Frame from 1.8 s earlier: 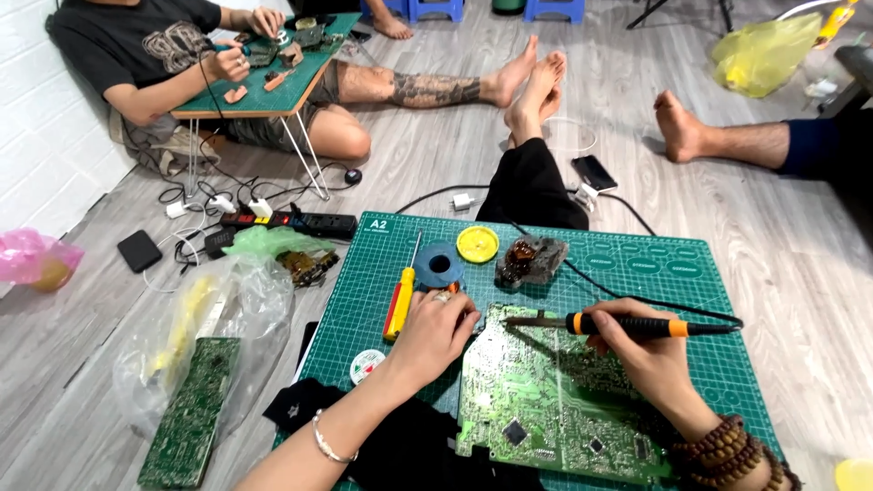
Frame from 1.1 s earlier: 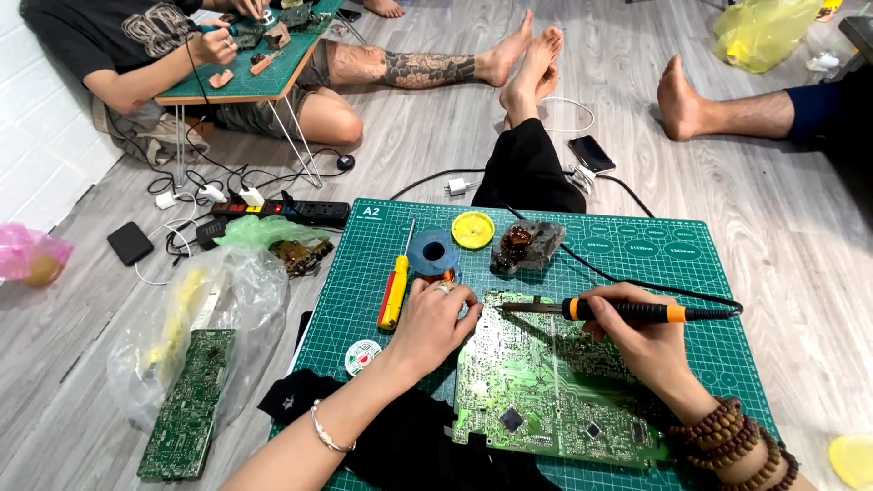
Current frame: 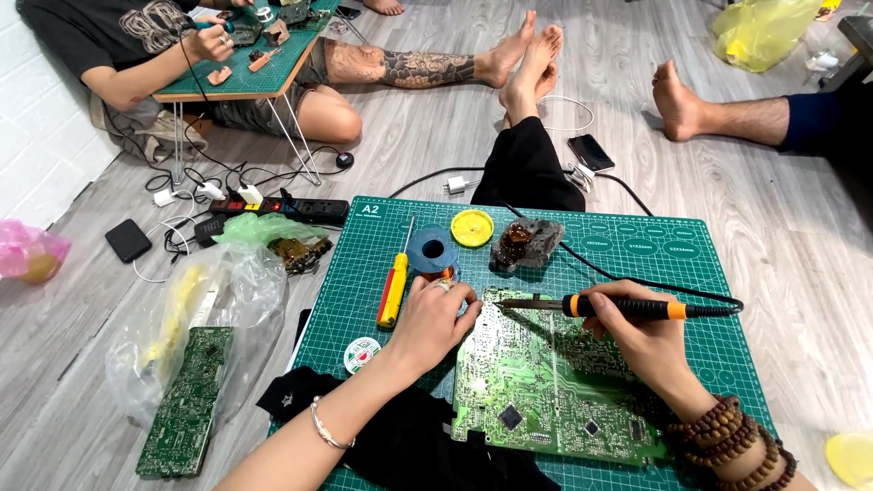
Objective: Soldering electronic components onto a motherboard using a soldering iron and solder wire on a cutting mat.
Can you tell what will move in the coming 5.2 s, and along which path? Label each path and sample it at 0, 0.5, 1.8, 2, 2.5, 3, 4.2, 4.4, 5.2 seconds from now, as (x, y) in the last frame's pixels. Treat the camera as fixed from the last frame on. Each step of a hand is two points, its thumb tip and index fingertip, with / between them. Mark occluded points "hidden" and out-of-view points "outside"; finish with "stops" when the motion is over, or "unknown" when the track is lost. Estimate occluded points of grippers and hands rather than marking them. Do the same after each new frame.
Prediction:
black and orange soldering iron: (617, 307) (621, 302) (630, 294) stops
left hand: (476, 302)/(471, 307) (479, 308)/(475, 314) (489, 324)/(482, 322) (486, 327)/(480, 325) (490, 333)/(485, 331) (492, 335)/(485, 333) (489, 339)/(491, 332) (488, 338)/(487, 332) (483, 335)/(484, 329)
right hand: (592, 297)/(577, 293) (601, 289)/(585, 286) (611, 285)/(601, 281) (614, 282)/(602, 280) (610, 284)/(600, 281) (612, 283)/(602, 279) (615, 280)/(602, 272) stops

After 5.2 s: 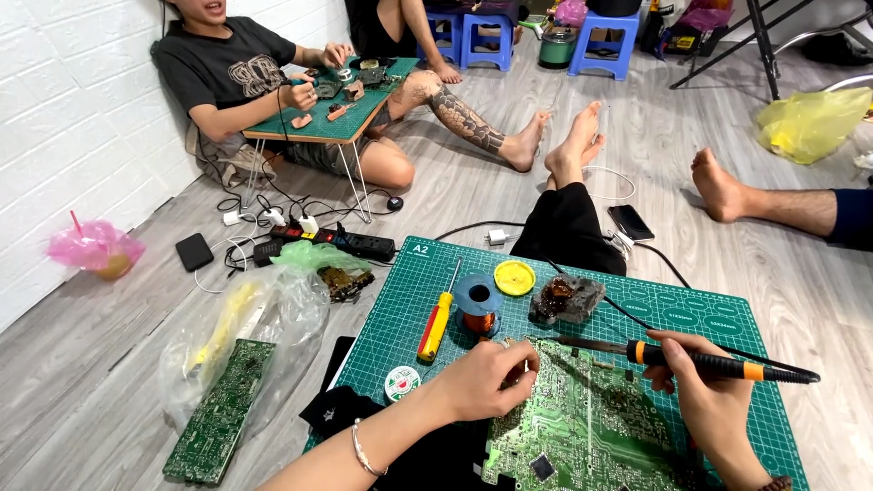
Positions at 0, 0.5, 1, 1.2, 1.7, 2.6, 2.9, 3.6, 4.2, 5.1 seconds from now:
black and orange soldering iron: (682, 359) (684, 361) (762, 352) (818, 355) (762, 350) (785, 296) (816, 254) (704, 364) (687, 371) (676, 373)
left hand: (530, 381)/(531, 375) (529, 377)/(535, 370) (527, 372)/(527, 369) (529, 375)/(528, 371) (526, 384)/(529, 377) (524, 387)/(525, 379) (520, 375)/(526, 373) (519, 353)/(522, 351) (523, 363)/(523, 367) (518, 360)/(516, 368)
right hand: (666, 344)/(654, 336) (667, 345)/(654, 335) (769, 344)/(807, 287) (839, 343)/outside (765, 334)/(779, 289) (810, 285)/(855, 252) (850, 236)/(844, 203) (709, 336)/(681, 343) (679, 348)/(654, 346) (664, 352)/(640, 352)

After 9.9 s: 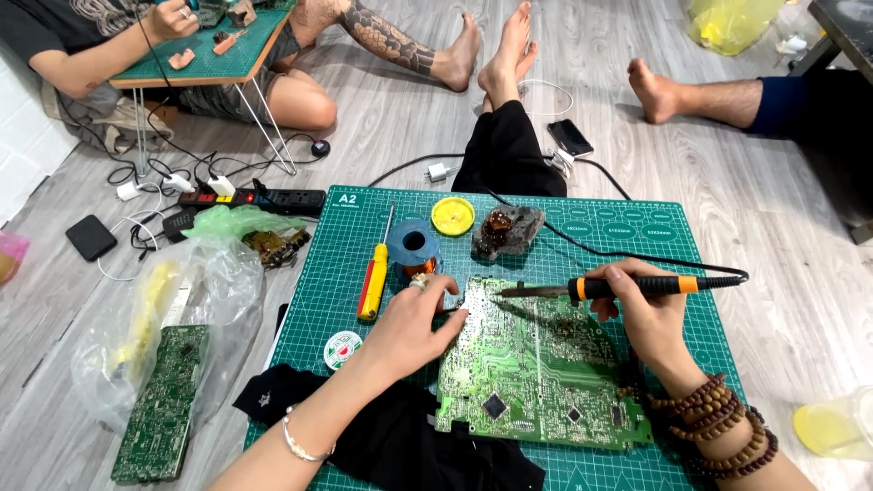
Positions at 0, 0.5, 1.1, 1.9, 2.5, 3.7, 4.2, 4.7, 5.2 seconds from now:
black and orange soldering iron: (619, 286) (613, 289) (611, 291) (596, 302) (595, 303) (595, 294) stops
left hand: (461, 314)/(456, 297) (455, 297)/(459, 301) (459, 304)/(462, 304) (455, 311)/(449, 316) (458, 310)/(450, 313) (454, 299)/(451, 301) stops
right hand: (609, 267)/(587, 276) (605, 271)/(584, 281) (601, 273)/(579, 281) (583, 288)/(564, 294) (583, 287)/(564, 295) (586, 280)/(568, 284) stops

